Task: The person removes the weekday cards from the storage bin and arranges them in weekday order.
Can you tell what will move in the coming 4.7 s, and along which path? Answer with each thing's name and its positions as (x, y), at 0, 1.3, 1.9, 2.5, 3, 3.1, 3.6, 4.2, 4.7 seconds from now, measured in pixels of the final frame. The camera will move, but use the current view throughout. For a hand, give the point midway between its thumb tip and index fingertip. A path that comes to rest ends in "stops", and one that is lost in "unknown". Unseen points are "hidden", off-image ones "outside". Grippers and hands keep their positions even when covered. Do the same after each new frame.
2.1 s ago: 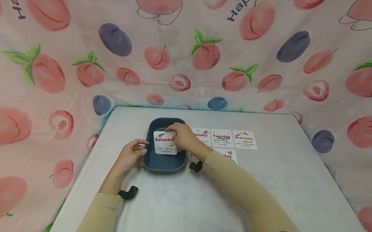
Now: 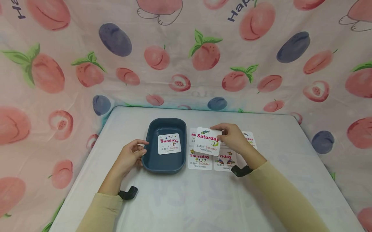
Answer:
Saturday flashcard: (208, 141) (243, 155) (252, 159) stops
right hand: (215, 132) (249, 145) (255, 150) (254, 152) (255, 151) (255, 151) (255, 146) (237, 138) (220, 136)

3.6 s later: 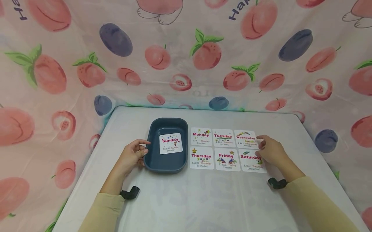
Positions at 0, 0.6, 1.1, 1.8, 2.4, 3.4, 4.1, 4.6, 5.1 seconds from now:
right hand: (257, 145) (239, 137) (222, 135) (198, 134) (181, 137) (164, 142) (165, 142) stops

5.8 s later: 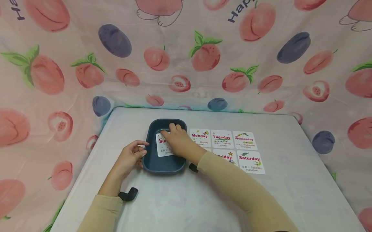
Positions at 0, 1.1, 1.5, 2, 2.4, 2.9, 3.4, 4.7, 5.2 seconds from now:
Sunday flashcard: (168, 144) (167, 147) (166, 146) (171, 143) (179, 145) (191, 153) (201, 166) (200, 185) (200, 187)
right hand: (166, 138) (171, 137) (173, 134) (180, 132) (188, 134) (200, 142) (209, 156) (207, 173) (208, 174)

